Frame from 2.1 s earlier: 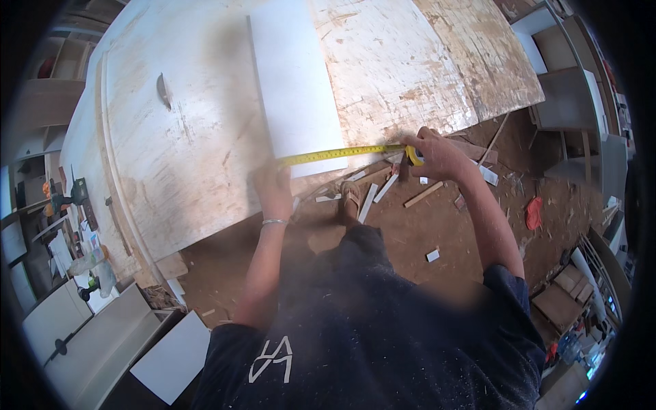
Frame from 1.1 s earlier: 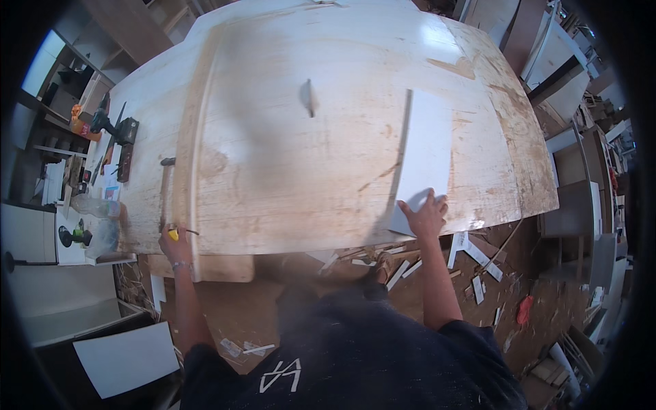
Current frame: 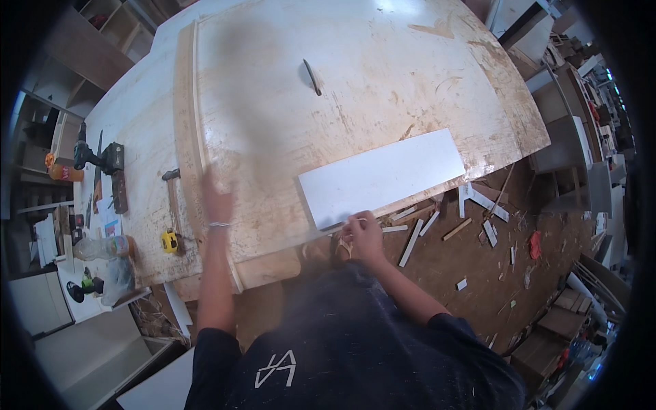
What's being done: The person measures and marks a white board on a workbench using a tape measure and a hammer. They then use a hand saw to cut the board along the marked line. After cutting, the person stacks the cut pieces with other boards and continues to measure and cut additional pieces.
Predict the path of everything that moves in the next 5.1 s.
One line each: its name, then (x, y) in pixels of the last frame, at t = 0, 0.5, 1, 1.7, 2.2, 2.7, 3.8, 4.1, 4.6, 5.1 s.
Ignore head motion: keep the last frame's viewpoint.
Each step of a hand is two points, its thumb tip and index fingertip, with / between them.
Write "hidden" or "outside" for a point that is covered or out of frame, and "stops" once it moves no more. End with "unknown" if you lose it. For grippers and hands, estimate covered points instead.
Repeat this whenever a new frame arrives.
long white board: (381, 178) (390, 190) (293, 179) (281, 166) (283, 169) (283, 169) (325, 200) (311, 160) (299, 163) (306, 168)
left hand: (235, 181)/(213, 166) (342, 217)/(339, 195) (249, 173)/(249, 162) (255, 160)/(248, 151) (257, 224)/(261, 211) (136, 409)/outside (288, 211)/(275, 203) (283, 212)/(276, 201) (311, 170)/(314, 170) (299, 164)/(285, 144)
right hand: (348, 220)/(351, 217) (360, 206)/(348, 205) (278, 211)/(275, 219) (278, 195)/(276, 209) (275, 231)/(278, 228) (348, 291)/(347, 290) (378, 299)/(376, 298) (369, 294)/(369, 291) (384, 308)/(382, 309) (381, 303)/(382, 304)

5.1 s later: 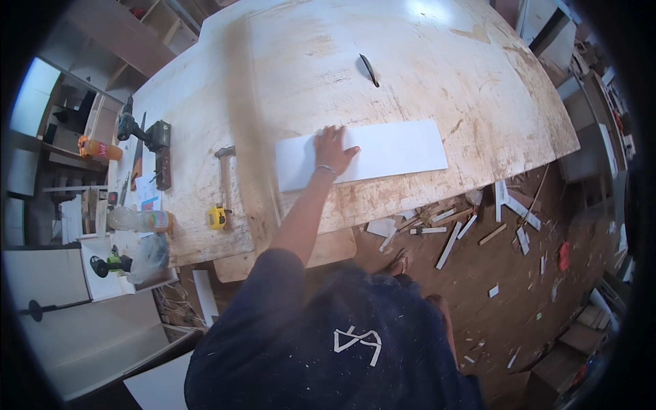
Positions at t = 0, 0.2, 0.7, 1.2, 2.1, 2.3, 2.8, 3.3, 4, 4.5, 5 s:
short white board: hidden hidden hidden hidden hidden hidden (367, 156) (367, 156) (367, 156) (365, 157) (415, 208)
left hand: (358, 149)/(344, 130) (343, 152)/(329, 137) (331, 147)/(325, 138) (319, 150)/(315, 140) (369, 195)/(369, 174) (435, 205)/(445, 187) (459, 180)/(479, 164) (450, 176)/(469, 159) (448, 186)/(467, 166) (449, 180)/(468, 158) (453, 173)/(471, 156)
right hand: (425, 295)/(425, 296) (395, 255)/(395, 257) (332, 191)/(333, 197) (321, 190)/(316, 202) (423, 318)/(422, 312) (404, 306)/(403, 301) (419, 226)/(417, 224) (388, 181)/(387, 180) (401, 213)/(406, 219) (365, 174)/(362, 175) (407, 221)/(403, 221)

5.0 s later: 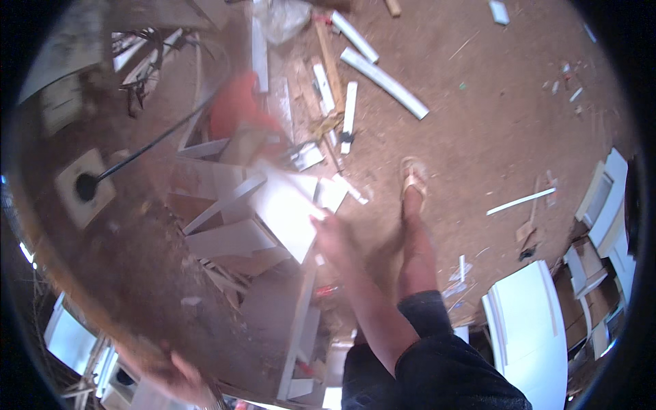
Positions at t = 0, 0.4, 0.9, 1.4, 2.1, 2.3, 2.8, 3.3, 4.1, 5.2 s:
long white board: (201, 369) (201, 369) (201, 369) (201, 369) (207, 357) (203, 359) (176, 341) (162, 332) (153, 324) (178, 386)
short white board: (287, 208) (397, 288) outside (272, 402) (265, 406) (262, 405) (232, 390) (211, 379) (188, 365) (219, 377)
left hand: (167, 352)/(123, 351) (222, 378)/(190, 362) (229, 409)/(214, 394) (266, 392)/(251, 387) (209, 365)/(200, 362) (209, 367)/(200, 365) (189, 355)/(182, 353) (177, 347)/(171, 346) (159, 335)/(155, 334) (185, 396)/(197, 391)
right hand: (309, 218)/(312, 213) (428, 331)/(421, 292) (298, 398)/(291, 377) (304, 399)/(314, 388) (311, 403)/(284, 404) (307, 405)/(279, 403) (276, 395)/(248, 394) (253, 389)/(229, 387) (223, 377)/(203, 374) (252, 391)/(232, 386)

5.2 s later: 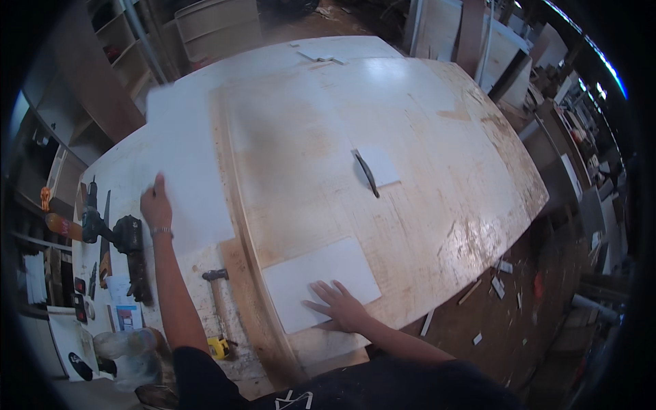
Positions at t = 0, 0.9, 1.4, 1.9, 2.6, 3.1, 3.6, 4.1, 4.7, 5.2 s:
long white board: (184, 169) (184, 250) stops
short white board: (322, 284) (329, 307) (329, 307) (327, 307) (492, 391) hidden hidden hidden hidden hidden
wooden-handled hammer: (219, 302) (219, 302) (219, 302) (219, 302) (219, 302) (219, 302) (219, 302) (235, 288) (284, 321) (269, 328)
long wooden T-shaped saw fence: (239, 241) (239, 241) (239, 241) (239, 241) (239, 241) (239, 241) (242, 290) (224, 300) (229, 286) (230, 269)
left hand: (161, 176)/(160, 198) (226, 365)/(211, 361) (258, 403)/(248, 404) (276, 354)/(271, 347) (255, 339)/(252, 336) (250, 349)/(245, 345) (233, 343)/(226, 337) (229, 291)/(229, 290) (285, 366)/(283, 363) (235, 301)/(241, 298)
right hand: (317, 325)/(304, 299) (498, 244)/(489, 242) (500, 234)/(495, 237) (374, 296)/(383, 286) (481, 389)/(484, 394) (403, 336)/(401, 335) (357, 385)/(360, 369) outside/(284, 397) (274, 314)/(272, 314) (262, 315)/(259, 322)

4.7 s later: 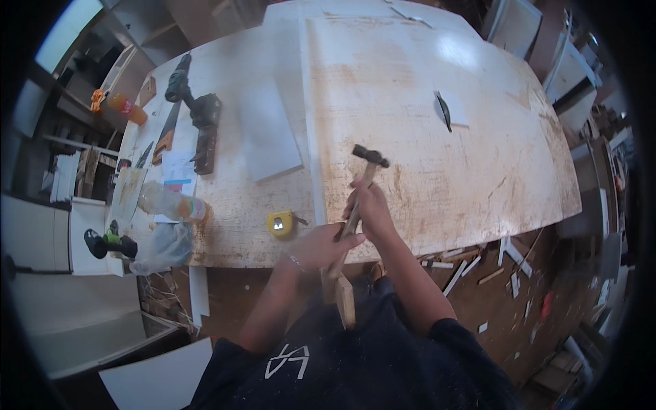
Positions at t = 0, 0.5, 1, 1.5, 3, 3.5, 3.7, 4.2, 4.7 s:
yellow tape measure: (280, 223) (280, 223) (280, 223) (280, 223) (294, 242) (424, 216) (466, 224) (511, 195) (502, 129)
wooden-handled hammer: (360, 195) (333, 212) (341, 119) (325, 94) (305, 158) stops
long wooden T-shaped saw fence: (315, 154) (304, 156) (307, 142) (309, 134) (359, 144) (384, 134) (417, 139) (427, 142) (421, 144)
left hand: (352, 236)/(347, 239) (311, 176)/(311, 181) (314, 176)/(307, 184) (313, 177)/(307, 186) (297, 248)/(289, 228) (401, 216)/(408, 220) (446, 226)/(440, 227) (436, 174)/(431, 169) (431, 165)/(404, 144)
right hand: (359, 178)/(350, 187) (332, 196)/(325, 204) (333, 124)/(329, 133) (324, 97)/(313, 107) (298, 242)/(299, 209) (417, 225)/(415, 207) (461, 231)/(449, 226) (501, 208)/(497, 191) (498, 137)/(494, 125)

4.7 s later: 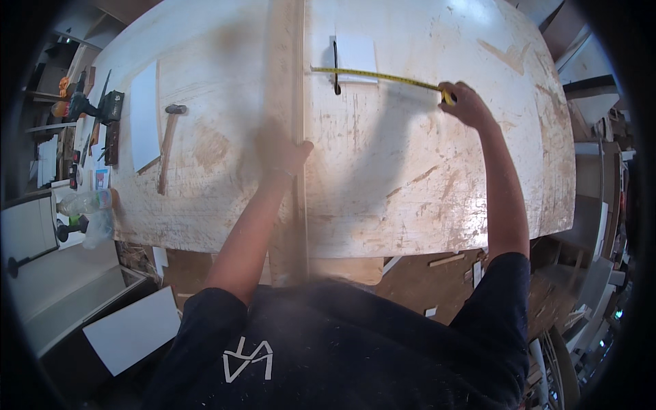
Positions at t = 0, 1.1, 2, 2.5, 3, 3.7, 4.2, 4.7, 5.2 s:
yellow tape measure: (448, 95) (422, 84) (424, 86) (424, 86) (424, 89) (351, 188) (215, 195) (216, 202) (216, 202)
wooden-handled hammer: (168, 146) (168, 146) (168, 146) (168, 146) (168, 146) (173, 137) (178, 168) (287, 192) (301, 186)
long wooden T-shaped saw fence: (286, 118) (264, 136) (263, 140) (264, 140) (264, 140) (254, 112) (254, 112) (251, 124) (258, 123)
left hand: (309, 144)/(271, 118) (286, 147)/(250, 121) (287, 144)/(249, 122) (287, 143)/(249, 121) (286, 143)/(250, 120) (183, 159)/(161, 158) (194, 200)/(208, 206) (270, 192)/(260, 172) (270, 187)/(254, 166)
right hand: (443, 106)/(442, 88) (417, 91)/(415, 72) (418, 93)/(416, 75) (417, 91)/(415, 74) (417, 94)/(415, 75) (338, 206)/(343, 156) (210, 217)/(214, 207) (296, 205)/(304, 201) (306, 210)/(316, 198)

